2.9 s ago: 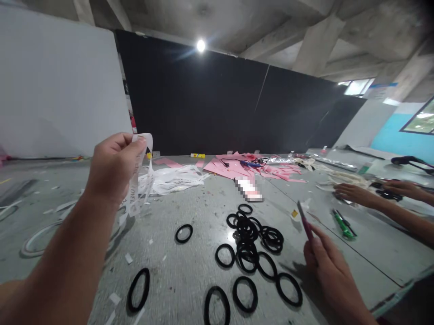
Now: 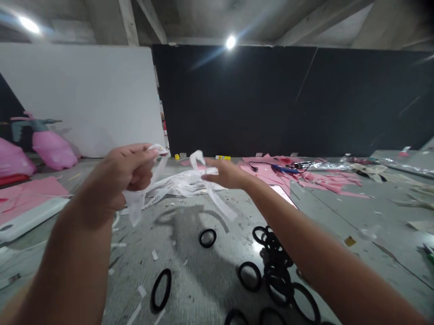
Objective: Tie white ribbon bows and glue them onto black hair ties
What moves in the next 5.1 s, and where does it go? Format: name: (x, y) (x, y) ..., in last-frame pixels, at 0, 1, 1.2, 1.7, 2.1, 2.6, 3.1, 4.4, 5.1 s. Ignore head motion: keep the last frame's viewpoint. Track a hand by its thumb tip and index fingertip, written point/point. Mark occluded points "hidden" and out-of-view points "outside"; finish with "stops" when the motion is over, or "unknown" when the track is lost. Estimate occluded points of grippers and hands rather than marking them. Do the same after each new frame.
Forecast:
white printed ribbon: (146, 176) (229, 178) (231, 179) (229, 178) (231, 182) (230, 184) (238, 183) (227, 186) (219, 177)
white printed ribbon: (209, 183) hidden hidden hidden hidden hidden hidden hidden (208, 218)
left hand: (159, 153)/(147, 164) (230, 177)/(229, 190) (231, 177)/(229, 190) (230, 175)/(226, 187) (233, 178)/(232, 185) (235, 182)/(236, 183) (239, 198)/(235, 209) (232, 190)/(230, 199) (223, 174)/(219, 181)
right hand: (206, 176)/(203, 170) (232, 181)/(230, 191) (231, 183)/(231, 195) (232, 185)/(229, 194) (233, 185)/(234, 198) (237, 183)/(239, 199) (246, 173)/(247, 183) (239, 183)/(230, 183) (224, 192)/(224, 202)

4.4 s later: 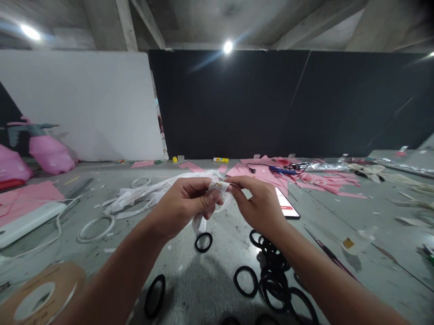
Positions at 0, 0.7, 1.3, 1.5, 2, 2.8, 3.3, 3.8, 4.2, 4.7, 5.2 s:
white printed ribbon: (219, 190) (212, 181) (213, 182) (218, 181) (212, 184) (207, 183) (237, 229) (227, 211) (225, 215) (228, 211) (214, 181)
left hand: (223, 194)/(221, 203) (214, 178)/(211, 185) (223, 191)/(222, 182) (218, 182)/(214, 174) (217, 183)/(214, 194) (200, 184)/(195, 197) (238, 253)/(232, 261) (230, 230)/(221, 231) (226, 234)/(213, 236) (231, 228)/(219, 233) (215, 187)/(216, 197)
right hand: (232, 186)/(224, 187) (216, 196)/(217, 207) (211, 199)/(218, 211) (220, 190)/(224, 205) (213, 195)/(212, 204) (217, 201)/(216, 193) (227, 193)/(224, 197) (225, 209)/(218, 203) (222, 213)/(215, 206) (224, 205)/(218, 204) (219, 190)/(219, 198)

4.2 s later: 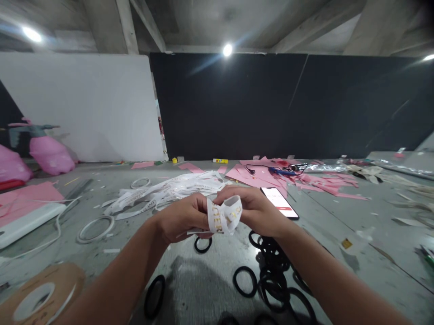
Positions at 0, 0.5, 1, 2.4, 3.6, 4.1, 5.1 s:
white printed ribbon: (224, 215) (227, 211) (214, 181) (214, 186) (213, 181) (214, 182) (225, 195)
left hand: (225, 233)/(212, 235) (230, 227)/(218, 232) (214, 187)/(215, 197) (219, 192)/(208, 201) (206, 190)/(208, 189) (206, 191)/(209, 193) (215, 191)/(217, 188)
right hand: (221, 212)/(214, 206) (223, 205)/(217, 204) (219, 190)/(219, 198) (221, 192)/(220, 195) (232, 203)/(233, 203) (227, 189)/(231, 197) (219, 189)/(223, 199)

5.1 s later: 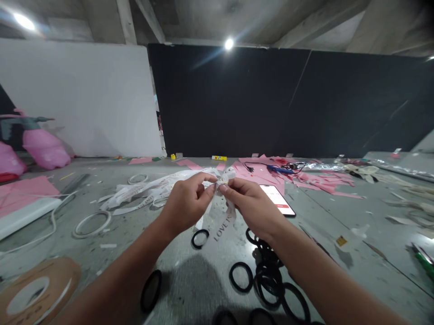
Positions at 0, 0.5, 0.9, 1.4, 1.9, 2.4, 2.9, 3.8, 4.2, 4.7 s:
white printed ribbon: (223, 191) (227, 190) (223, 185) (219, 189) (221, 187) (220, 189) (219, 192) (230, 241) (228, 242) (218, 235)
left hand: (213, 187)/(216, 184) (216, 193)/(221, 185) (216, 193)/(211, 197) (212, 183)/(207, 187) (201, 168)/(214, 180) (208, 175)/(212, 191) (210, 179)/(215, 189) (240, 268)/(222, 224) (230, 240)/(223, 266) (214, 228)/(216, 228)
right hand: (217, 185)/(221, 195) (225, 177)/(222, 193) (219, 183)/(222, 199) (223, 176)/(221, 181) (231, 172)/(233, 186) (234, 173)/(234, 186) (231, 175)/(235, 189) (238, 233)/(236, 236) (235, 241)/(235, 237) (239, 230)/(236, 240)

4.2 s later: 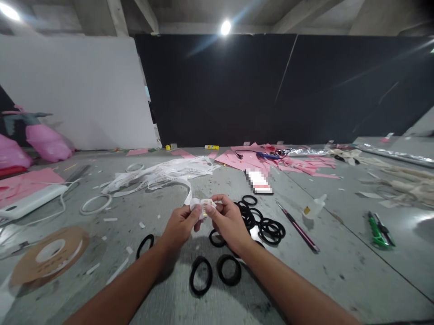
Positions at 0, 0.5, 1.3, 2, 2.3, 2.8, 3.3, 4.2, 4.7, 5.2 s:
white printed ribbon: (203, 208) (197, 204) (199, 208) (201, 209) (202, 208) (199, 210) (198, 206) (199, 205) (195, 203) (196, 207)
left hand: (203, 205)/(199, 226) (192, 198)/(197, 200) (195, 203)/(199, 203) (192, 207)/(192, 205) (203, 214)/(205, 202) (208, 211)/(204, 209) (207, 214)/(207, 208) (204, 214)/(207, 218) (189, 194)/(190, 209) (203, 212)/(205, 213)
right hand: (206, 205)/(210, 205) (212, 199)/(212, 208) (208, 206)/(210, 209) (212, 201)/(216, 207) (213, 201)/(216, 205) (212, 203)/(212, 209) (209, 203)/(209, 207) (211, 202)/(210, 207) (212, 202)/(208, 213) (215, 198)/(209, 201)

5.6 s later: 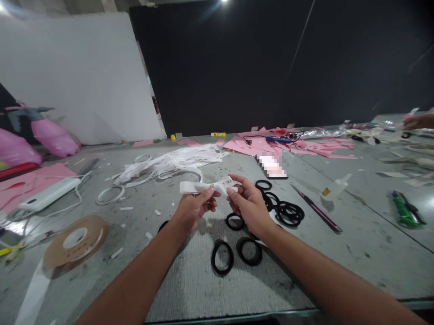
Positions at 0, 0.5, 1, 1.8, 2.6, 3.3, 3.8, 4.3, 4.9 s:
white printed ribbon: (210, 187) (216, 180) (210, 178) (220, 180) (220, 210) (216, 217) (214, 196) (219, 194) (213, 188)
left hand: (216, 188)/(216, 190) (205, 182)/(210, 185) (168, 166)/(173, 169) (199, 181)/(200, 179) (223, 200)/(219, 209) (220, 202)/(227, 210) (220, 192)/(221, 183) (224, 204)/(226, 194) (212, 192)/(213, 184)
right hand: (228, 187)/(228, 177) (241, 178)/(245, 174) unknown

